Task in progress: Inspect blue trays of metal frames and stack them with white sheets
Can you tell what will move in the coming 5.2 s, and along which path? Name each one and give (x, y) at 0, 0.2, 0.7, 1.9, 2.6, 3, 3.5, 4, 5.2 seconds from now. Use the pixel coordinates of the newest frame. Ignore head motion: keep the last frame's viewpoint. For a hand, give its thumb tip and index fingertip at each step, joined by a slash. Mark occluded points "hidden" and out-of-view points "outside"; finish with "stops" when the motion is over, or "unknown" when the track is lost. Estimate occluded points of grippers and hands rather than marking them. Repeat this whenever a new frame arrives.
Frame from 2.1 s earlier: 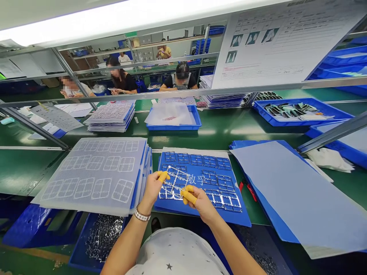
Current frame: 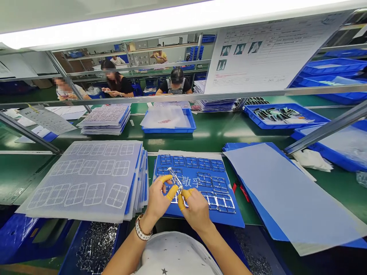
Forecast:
shiny metal frame: (175, 182) (173, 184) (174, 182) (170, 187) (170, 186) (169, 186) (170, 187) (175, 185) (176, 185)
left hand: (174, 185)/(173, 178) (176, 188)/(172, 179) (168, 183)/(169, 180) (159, 178)/(165, 184) (159, 176)/(164, 182) (158, 177)/(165, 182) (160, 178)/(165, 183) (170, 187)/(170, 182) (161, 190)/(164, 197)
right hand: (183, 193)/(180, 197) (180, 193)/(179, 199) (176, 195)/(176, 201) (185, 188)/(182, 189) (183, 187)/(181, 188) (181, 186)/(180, 187) (181, 186)/(179, 187) (185, 182)/(183, 184) (188, 185)/(190, 191)

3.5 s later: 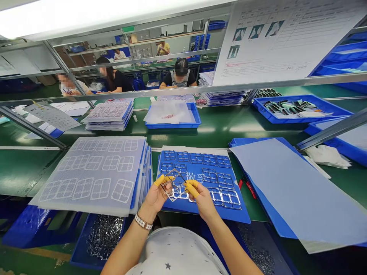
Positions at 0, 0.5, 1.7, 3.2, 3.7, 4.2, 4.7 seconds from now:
shiny metal frame: (174, 183) (180, 182) (181, 181) (182, 189) (181, 194) stops
left hand: (165, 174)/(170, 179) (175, 184)/(175, 178) (166, 187)/(169, 193) (168, 183)/(172, 199) (180, 187)/(178, 189) (175, 184)/(174, 191) (178, 185)/(176, 189)
right hand: (186, 183)/(184, 184) (190, 178)/(188, 181) (193, 182)/(195, 188) (186, 187)/(185, 188) (186, 183)/(183, 190) (185, 189)/(187, 194) (186, 189)/(188, 195)

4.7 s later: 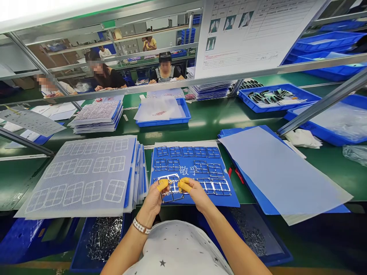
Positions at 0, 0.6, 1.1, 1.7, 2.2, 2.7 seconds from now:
shiny metal frame: (171, 188) (171, 188) (170, 188) (166, 183) (162, 179) (171, 164)
left hand: (169, 179)/(168, 183) (169, 180)/(168, 183) (172, 182)/(168, 182) (168, 179)/(165, 182) (159, 173)/(162, 177) (160, 180)/(163, 181)
right hand: (177, 182)/(180, 187) (177, 182)/(180, 187) (176, 182)/(178, 187) (175, 183)/(175, 186) (172, 179)/(175, 184) (180, 169)/(182, 172)

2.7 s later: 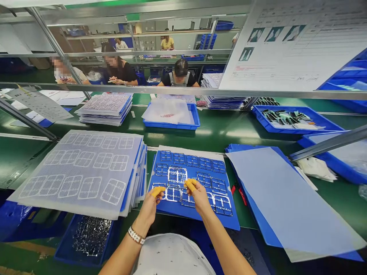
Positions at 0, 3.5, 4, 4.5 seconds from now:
shiny metal frame: (177, 175) (156, 134) stops
translucent white sheet: (85, 169) (83, 168) (90, 171) (77, 171)
right hand: (185, 180)/(185, 183) (132, 169)/(133, 173) (129, 167)/(130, 170) (112, 157)/(118, 158)

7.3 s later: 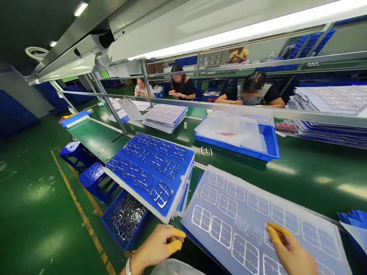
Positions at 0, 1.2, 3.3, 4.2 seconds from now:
left hand: (179, 243)/(186, 241) (113, 157)/(115, 159) (119, 145)/(121, 146) (137, 137)/(136, 138)
right hand: (268, 228)/(266, 226) (183, 175)/(180, 175) (191, 168)/(193, 172) (191, 168)/(193, 172)

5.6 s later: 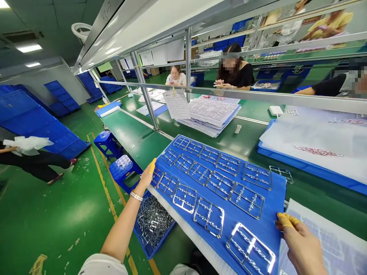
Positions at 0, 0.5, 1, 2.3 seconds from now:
blue tray of metal frames: (212, 195) (210, 193) (209, 192) (204, 190)
left hand: (153, 164)/(156, 159) (145, 173)/(146, 170) (148, 169)/(150, 168) (147, 159)/(148, 157)
right hand: (275, 212)/(277, 214) (274, 212)/(275, 213) (273, 211)/(275, 214) (279, 205)/(275, 200)

